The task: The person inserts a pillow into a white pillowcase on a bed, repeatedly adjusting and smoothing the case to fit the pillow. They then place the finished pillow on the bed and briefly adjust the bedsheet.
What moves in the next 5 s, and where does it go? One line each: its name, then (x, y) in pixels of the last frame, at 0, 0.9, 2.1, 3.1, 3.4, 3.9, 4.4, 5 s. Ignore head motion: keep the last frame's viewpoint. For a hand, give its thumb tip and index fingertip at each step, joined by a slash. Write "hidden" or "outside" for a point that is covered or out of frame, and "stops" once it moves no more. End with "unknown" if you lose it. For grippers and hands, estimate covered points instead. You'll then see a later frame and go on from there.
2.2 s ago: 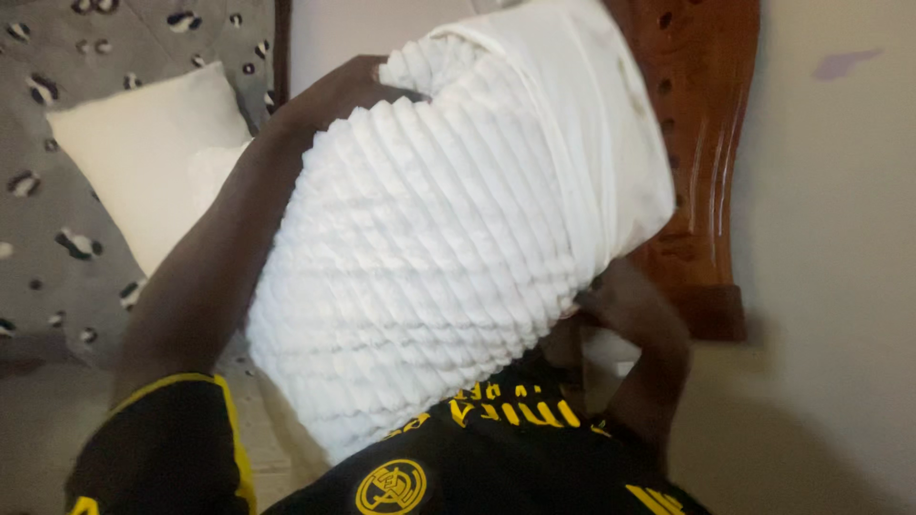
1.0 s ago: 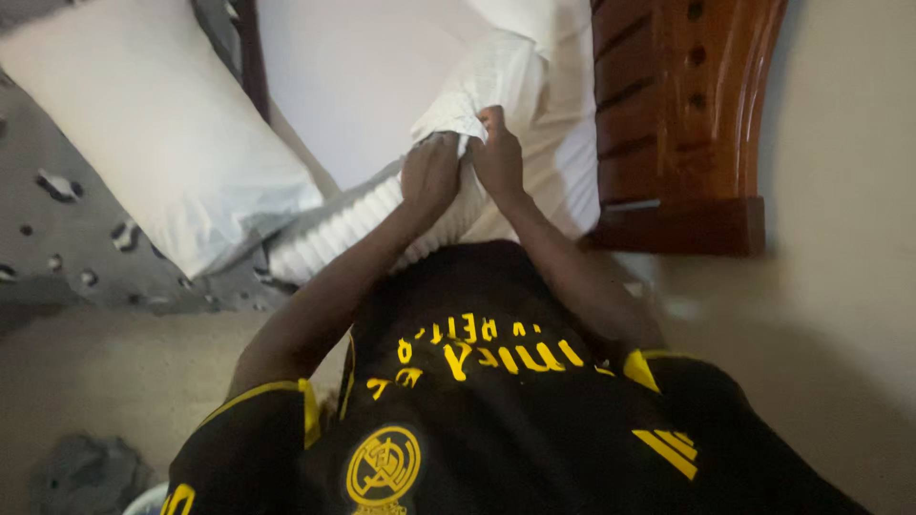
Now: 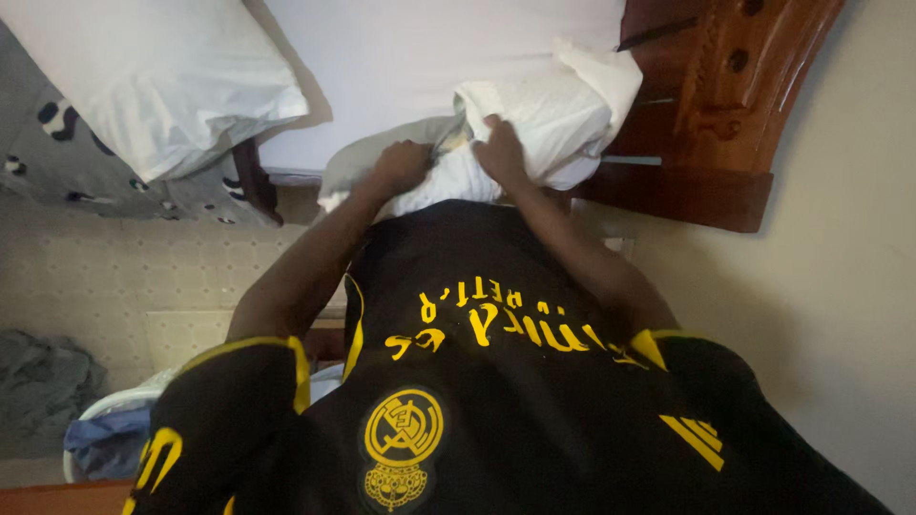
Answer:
ribbed white and grey pillow: (429, 169) (402, 150) (404, 128) (385, 155) (399, 164) (391, 167) (397, 180) (333, 156)
white pillowcase: (551, 107) (534, 124) (581, 55) (485, 89) (489, 90) (482, 101) (494, 96) (472, 92)
left hand: (428, 163)/(426, 158) (458, 192)/(462, 185) (483, 147)/(480, 113) (448, 172)/(440, 145) (406, 122)/(391, 99) (412, 148)/(400, 120) (372, 136)/(362, 128) (410, 131)/(416, 117)
right hand: (480, 144)/(487, 118) (453, 119)/(461, 123) (555, 109)/(538, 124) (436, 171)/(443, 171) (433, 138)/(450, 128) (436, 170)/(428, 151) (424, 153)/(435, 131) (432, 168)/(435, 151)

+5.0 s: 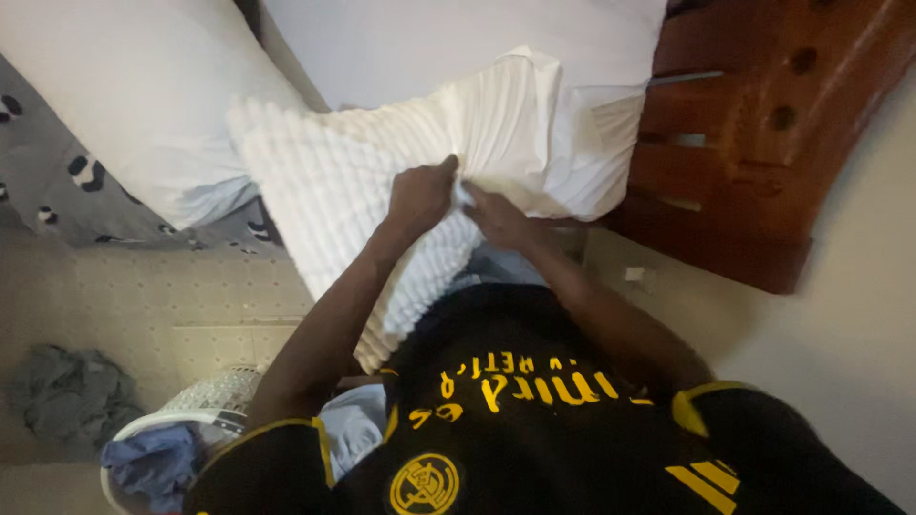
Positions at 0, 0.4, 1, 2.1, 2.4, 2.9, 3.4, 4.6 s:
ribbed white and grey pillow: (372, 200) (416, 183) (460, 211) (426, 213) (429, 207) (450, 228) (396, 205) (427, 208)
white pillowcase: (508, 126) (557, 123) (604, 155) (560, 176) (561, 179) (562, 180) (512, 90) (510, 131)
left hand: (450, 176)/(455, 161) (516, 217)/(520, 207) (494, 213)/(500, 174) (508, 231)/(505, 229) (500, 232)/(497, 223) (435, 160)/(415, 151) (477, 157)/(468, 148) (409, 189)/(398, 176)
right hand: (468, 203)/(470, 184) (518, 135)/(532, 120) (548, 193)/(550, 185) (481, 204)/(480, 179) (520, 217)/(512, 213) (542, 238)/(531, 221) (505, 186)/(500, 178) (511, 198)/(510, 193)

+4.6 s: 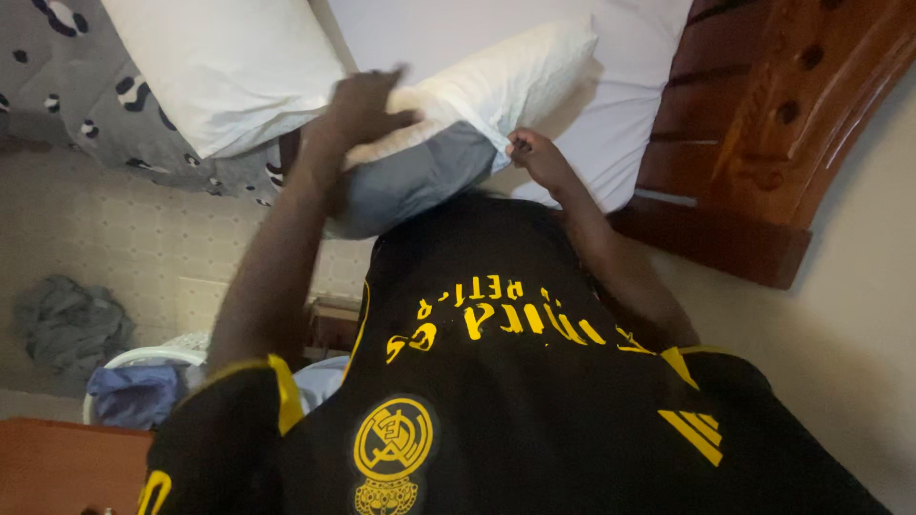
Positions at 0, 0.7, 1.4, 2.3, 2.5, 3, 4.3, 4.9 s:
ribbed white and grey pillow: (422, 143) (425, 160) (423, 156) (447, 148) (435, 142) (456, 153) (507, 161) (525, 143)
white pillowcase: (515, 79) (534, 101) (531, 99) (517, 51) (500, 50) (501, 42) (494, 47) (477, 29)
left hand: (406, 116)/(398, 104) (457, 147)/(465, 141) (444, 109)/(439, 85) (538, 146)/(532, 120) (520, 141)/(529, 129) (399, 103)/(409, 78) (488, 140)/(471, 157) (515, 131)/(531, 120)
right hand: (507, 148)/(507, 146) (482, 156)/(478, 136) (491, 192)/(487, 171) (531, 111)/(522, 94) (538, 118)/(524, 116) (522, 101)/(528, 93) (488, 84)/(499, 73) (513, 79)/(508, 60)

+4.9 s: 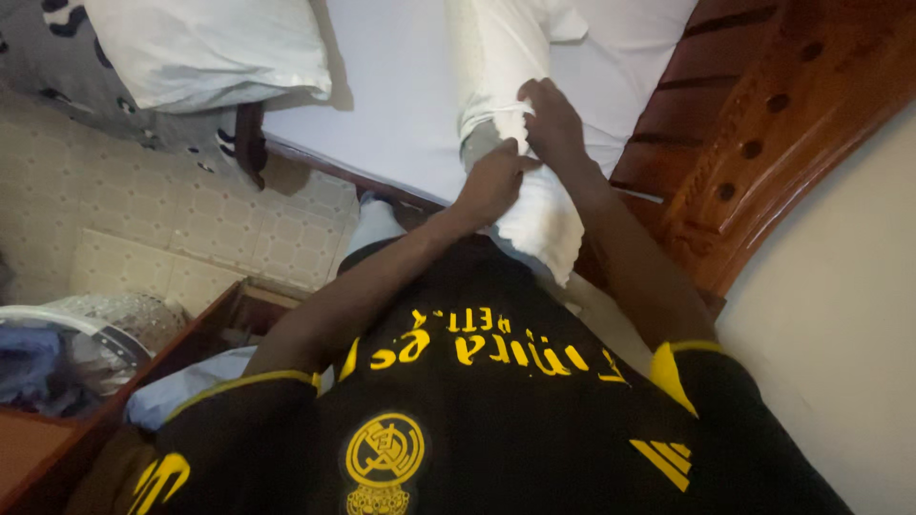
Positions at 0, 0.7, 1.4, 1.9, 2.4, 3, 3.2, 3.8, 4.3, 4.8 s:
ribbed white and grey pillow: (522, 179) (513, 155) (388, 157) (378, 159) (368, 164) (396, 169) (398, 175) (418, 164) (430, 163) (457, 147)
white pillowcase: (504, 57) (489, 9) (407, 52) (408, 68) (411, 84) (415, 84) (414, 92) (420, 78) (416, 72) (419, 53)
left hand: (516, 165)/(532, 158) (493, 97)/(491, 68) (453, 122)/(453, 108) (478, 161)/(462, 138) (460, 165)/(456, 146) (397, 160)/(380, 144) (406, 154)/(405, 145) (342, 162)/(347, 171) (379, 141)/(379, 145) (427, 128)/(438, 132)
right hand: (525, 115)/(526, 96) (520, 62)/(521, 24) (460, 129)/(474, 123) (474, 124)/(472, 106) (464, 166)/(471, 156) (392, 115)/(399, 113) (410, 150)/(419, 149) (392, 136)/(398, 122) (394, 137)/(403, 133) (420, 94)/(430, 91)

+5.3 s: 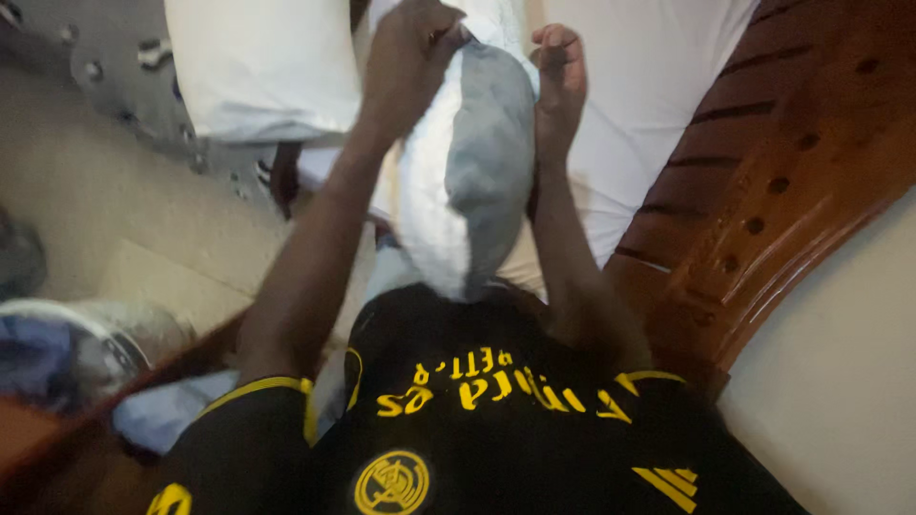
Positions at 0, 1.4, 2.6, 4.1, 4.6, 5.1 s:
ribbed white and grey pillow: (465, 150) (423, 202) (425, 202) (485, 217) (523, 210) (545, 198)
white pillowcase: (494, 26) (489, 147) (459, 142) (501, 135) (500, 128) (525, 96)
left hand: (465, 32)/(455, 28) (468, 184)/(465, 180) (374, 165)/(356, 175) (444, 216)/(421, 200) (515, 198)/(515, 202) (526, 159)/(541, 158)
right hand: (551, 47)/(533, 42) (498, 227)/(500, 214) (491, 197)/(496, 190) (458, 148)/(452, 133) (521, 168)/(514, 187) (626, 117)/(603, 126)

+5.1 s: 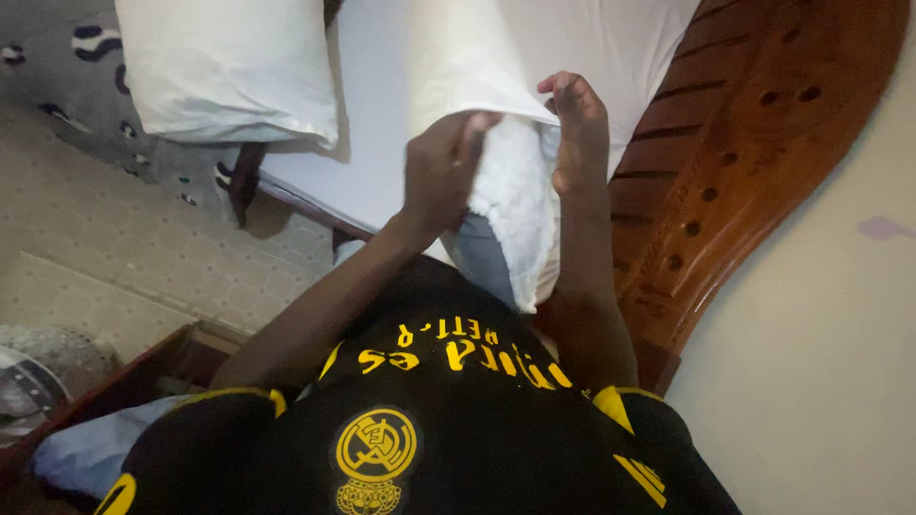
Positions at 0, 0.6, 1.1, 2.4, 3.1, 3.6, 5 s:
ribbed white and grey pillow: (494, 164) (426, 169) (457, 162) (414, 116) (395, 111) (382, 103) (355, 114)
white pillowcase: (472, 64) (390, 88) (448, 61) (412, 47) (408, 56) (432, 55) (407, 63)
left hand: (475, 125)/(489, 127) (392, 156)/(379, 148) (426, 109)/(428, 91) (361, 156)/(346, 199) (439, 199)/(435, 151) (455, 160)/(451, 118) (439, 154)/(455, 115)
right hand: (563, 84)/(545, 97) (426, 121)/(425, 139) (472, 125)/(481, 125) (366, 130)/(344, 103) (492, 186)/(481, 174) (497, 118)/(493, 113) (425, 192)/(432, 212)

